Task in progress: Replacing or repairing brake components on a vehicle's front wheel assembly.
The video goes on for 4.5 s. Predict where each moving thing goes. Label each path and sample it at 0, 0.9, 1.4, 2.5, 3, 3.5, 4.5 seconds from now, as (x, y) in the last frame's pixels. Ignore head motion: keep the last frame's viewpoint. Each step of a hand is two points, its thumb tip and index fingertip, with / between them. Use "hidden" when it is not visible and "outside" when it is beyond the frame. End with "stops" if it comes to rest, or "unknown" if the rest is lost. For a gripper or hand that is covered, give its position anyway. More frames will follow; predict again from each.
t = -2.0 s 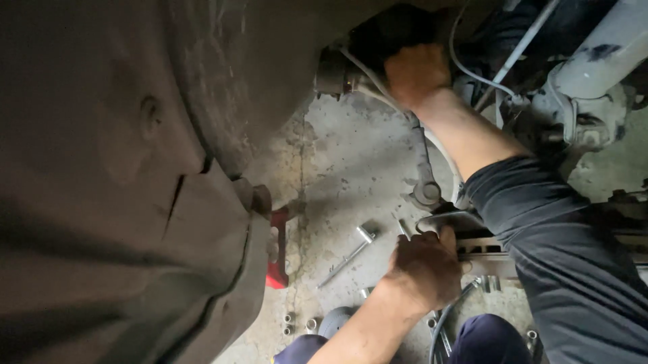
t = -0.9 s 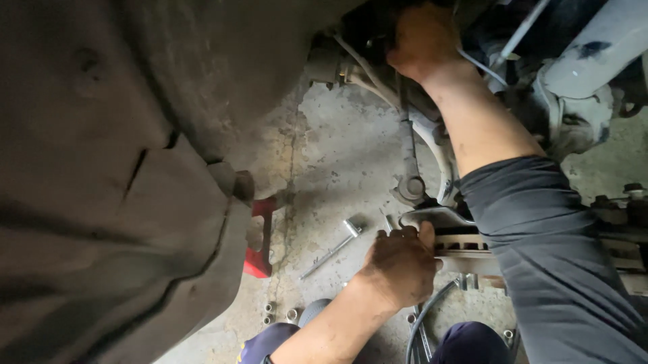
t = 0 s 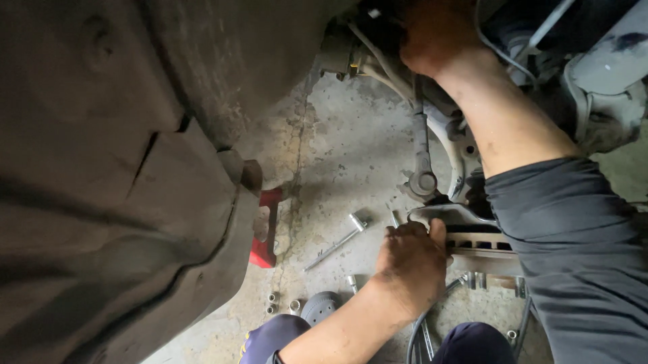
left hand: (446, 264)/(430, 224) (442, 269)/(435, 232) (449, 272)/(450, 236) (443, 291)/(440, 268) (443, 269)/(429, 242) (453, 271)/(431, 245) (447, 290)/(431, 262)
right hand: (403, 45)/(403, 27) (321, 80)/(330, 74) (325, 77)/(325, 78) (334, 59)/(335, 56) (354, 39)/(358, 34) (373, 55)/(377, 61) (354, 62)/(363, 53)

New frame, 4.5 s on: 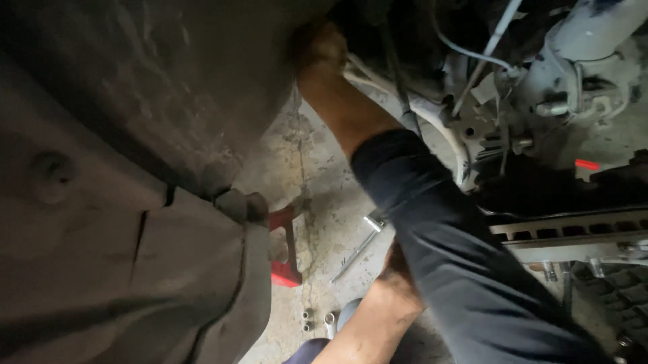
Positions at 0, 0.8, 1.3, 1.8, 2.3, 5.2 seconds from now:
left hand: (465, 277)/(444, 250) (465, 258)/(442, 230) (456, 266)/(443, 242) (466, 257)/(444, 227) (466, 257)/(446, 227) (393, 147)/(392, 138)
right hand: (332, 56)/(340, 44) (357, 61)/(361, 61) (329, 50)/(335, 46) (368, 58)/(377, 54) (331, 52)/(342, 41) unknown

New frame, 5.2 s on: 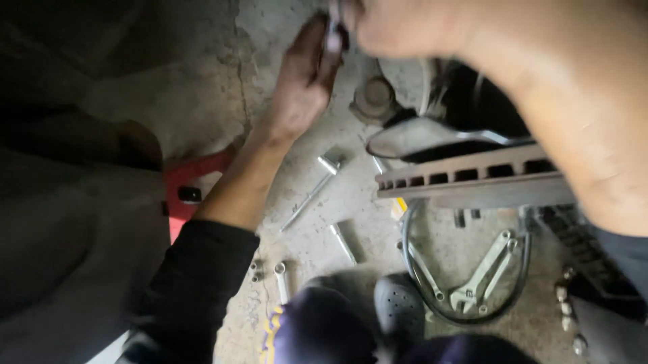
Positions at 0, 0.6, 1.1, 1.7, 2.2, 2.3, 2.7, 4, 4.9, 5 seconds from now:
small silver combination wrench: (334, 28) (344, 47) (341, 60) (339, 99) (314, 105) (312, 105) (301, 117) (335, 147) hidden hidden
left hand: (338, 40)/(340, 32) (329, 57)/(328, 38) (331, 55)/(331, 27) (335, 67)/(331, 45) (309, 66)/(300, 69) (307, 68)/(300, 70) (300, 102)/(296, 103) (332, 135)/(335, 127) unknown

